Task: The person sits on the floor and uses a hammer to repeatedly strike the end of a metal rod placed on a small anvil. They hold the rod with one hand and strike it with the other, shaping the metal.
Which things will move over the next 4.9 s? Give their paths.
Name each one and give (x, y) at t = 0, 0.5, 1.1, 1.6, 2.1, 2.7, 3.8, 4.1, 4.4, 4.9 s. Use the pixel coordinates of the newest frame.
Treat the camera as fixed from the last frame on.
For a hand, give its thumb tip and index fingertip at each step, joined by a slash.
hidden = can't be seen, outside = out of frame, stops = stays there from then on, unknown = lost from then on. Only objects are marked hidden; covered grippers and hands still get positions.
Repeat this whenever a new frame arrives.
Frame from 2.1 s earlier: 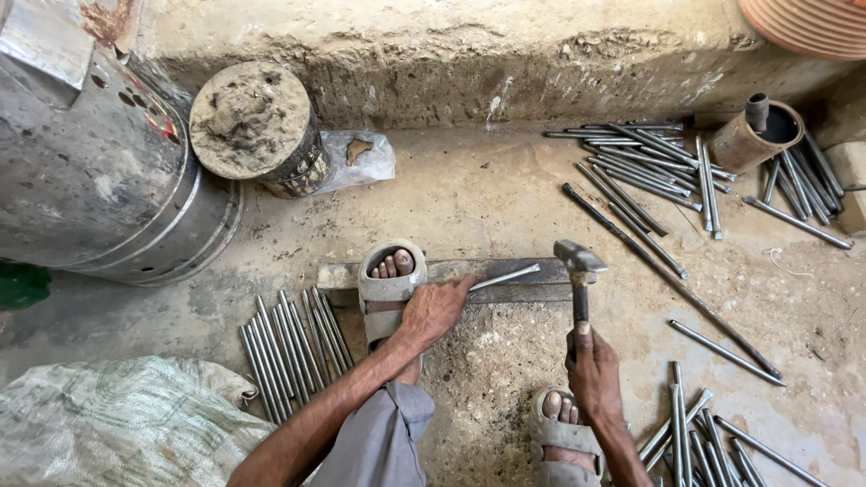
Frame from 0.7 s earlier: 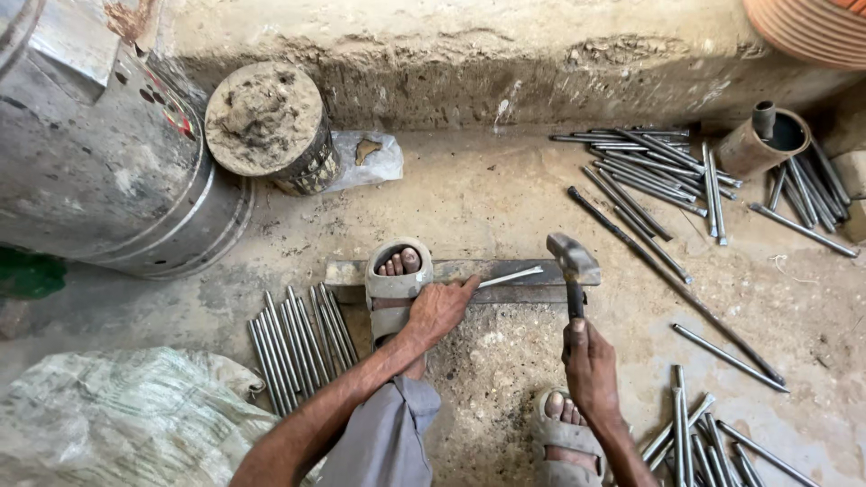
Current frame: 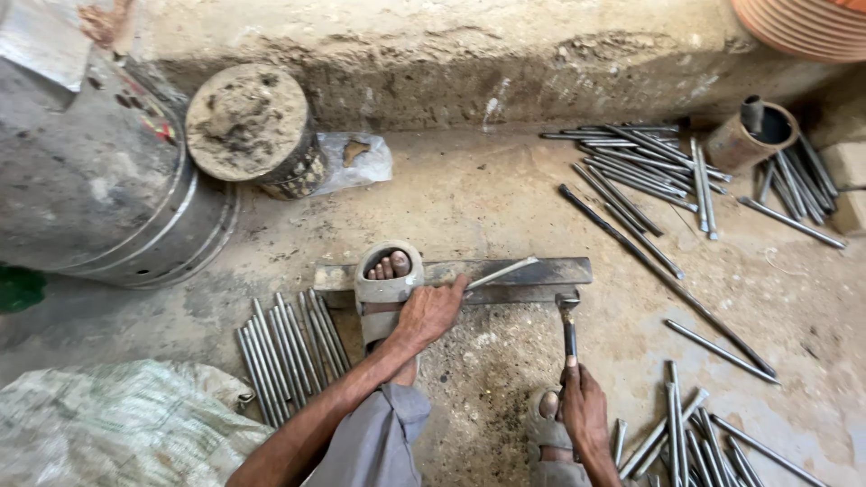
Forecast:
hammer: (570, 334) (507, 356) (532, 352) (541, 361) (544, 359) (536, 362) (513, 369) stops
steel rod: (492, 276) (494, 283) (640, 371) stops
steel rod: hidden hidden hidden hidden (334, 337) (330, 323) (471, 286) (479, 288) (475, 288) (489, 280)
left hand: (452, 293)/(455, 282) (464, 300)/(457, 287) (508, 298)/(499, 275) (327, 352)/(304, 342) (369, 346)/(328, 324) (339, 324)/(338, 321) (473, 298)/(479, 283) (467, 298)/(490, 286) (477, 309)/(476, 280) (472, 307)/(478, 284)
right hand: (572, 364)/(561, 381) (512, 386)/(527, 385) (538, 380)/(545, 382) (534, 384)/(549, 384) (537, 379)/(553, 385) (535, 386)/(547, 391) (512, 398)/(526, 392) stops

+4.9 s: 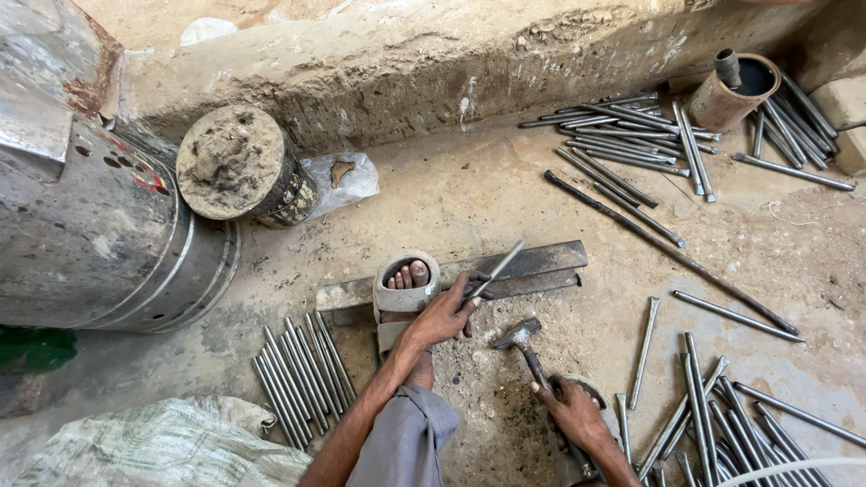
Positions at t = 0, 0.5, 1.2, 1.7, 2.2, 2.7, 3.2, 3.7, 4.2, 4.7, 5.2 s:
hammer: (532, 360) (532, 361) (559, 343) (590, 332) (589, 297) (583, 279) (594, 276) (581, 285) (595, 281) (614, 264) (581, 287)
steel rod: (491, 276) (507, 286) (494, 285) (496, 285) stops
left hand: (478, 306)/(481, 282) (484, 308)/(479, 290) (477, 303)/(473, 301) (475, 305)/(472, 306) (476, 309)/(472, 300) stops
right hand: (536, 389)/(551, 382) (535, 395)/(548, 383) (567, 371)/(558, 369) (597, 363)/(581, 374) (595, 334)/(592, 349) (594, 319)/(597, 327) (599, 313)/(600, 320) (588, 319)/(594, 323) (600, 322)/(601, 329) (617, 313)/(622, 318) (588, 325)/(594, 329)

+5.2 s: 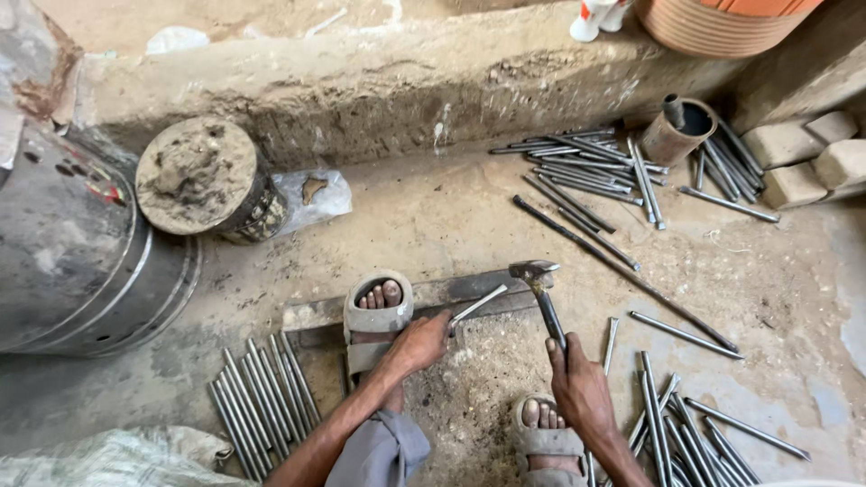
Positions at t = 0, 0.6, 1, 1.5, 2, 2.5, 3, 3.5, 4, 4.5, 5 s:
hammer: (547, 307) (545, 320) (526, 330) (531, 320) (530, 320) (532, 315) (548, 308) (556, 307) (571, 297) (556, 305) (538, 327)
right hand: (554, 344)/(559, 348) (551, 357)/(557, 357) (536, 364)/(544, 365) (536, 352)/(546, 349) (536, 351)/(545, 348) (539, 345)/(546, 346) (551, 341)/(556, 347) (553, 342)/(557, 345) (565, 338)/(569, 337) (556, 345)/(557, 349) (544, 358)/(550, 359)

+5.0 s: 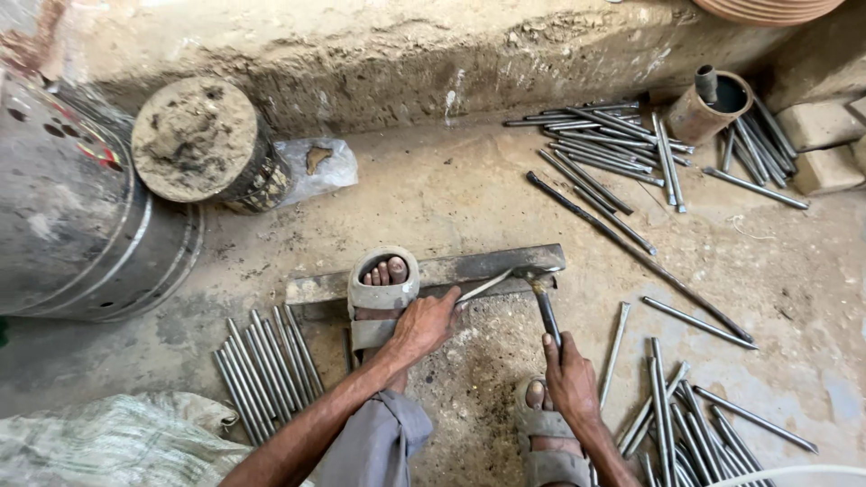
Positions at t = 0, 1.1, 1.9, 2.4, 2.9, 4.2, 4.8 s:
hammer: (545, 308) (540, 329) stops
steel rod: (475, 291) (469, 304) (476, 294) (470, 303) (469, 302) (466, 318) (468, 319)
left hand: (454, 312)/(453, 295) (450, 312)/(452, 316) (454, 304)/(445, 300) (452, 314)/(445, 297) (449, 314)/(442, 296) (448, 326)/(444, 303) (449, 328)/(445, 303)
right hand: (549, 340)/(555, 341) (545, 356)/(539, 376) stops

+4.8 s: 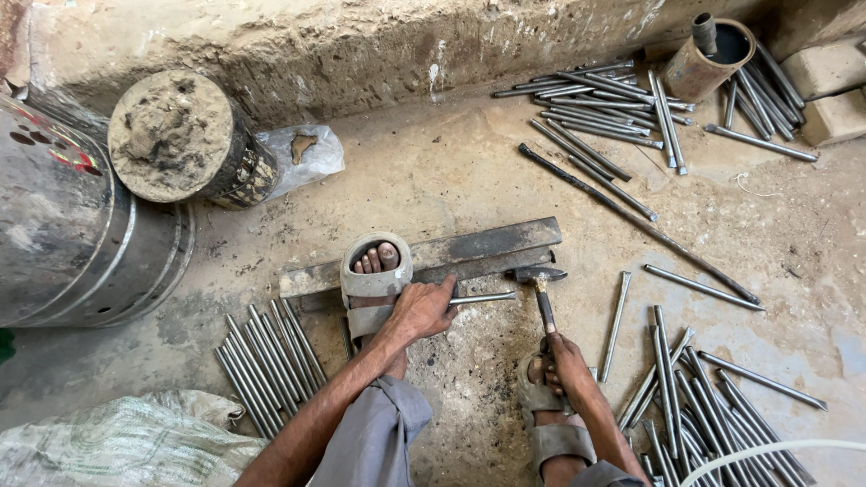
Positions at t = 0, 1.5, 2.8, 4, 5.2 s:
hammer: (544, 306) (569, 296) stops
steel rod: (470, 299) (501, 289) stops
left hand: (451, 309)/(445, 285) (484, 297)/(476, 269) (485, 301)/(478, 276) stops
right hand: (555, 335)/(542, 353) (579, 318)/(569, 338) (580, 322)/(570, 340) (576, 324)/(567, 344) (574, 326)/(566, 344)

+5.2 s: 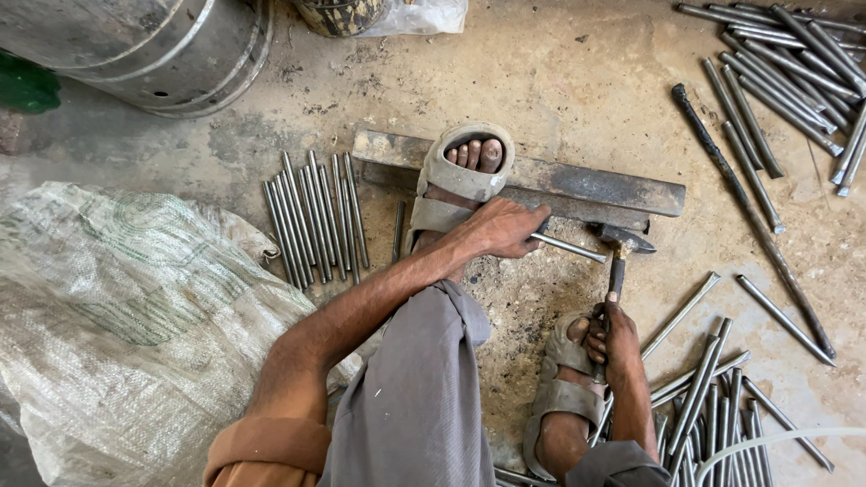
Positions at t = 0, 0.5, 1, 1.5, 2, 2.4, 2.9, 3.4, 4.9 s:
steel rod: (555, 242) (555, 243) (556, 245) (556, 245) (555, 245) (554, 245) (554, 245) (555, 245) (586, 218)
left hand: (535, 244)/(535, 216) (534, 244)/(535, 216) (533, 246)/(532, 217) (530, 246)/(531, 217) (528, 247)/(532, 215) (531, 246)/(533, 214) (530, 246)/(531, 216) (530, 246)/(529, 219) (545, 227)/(545, 207)

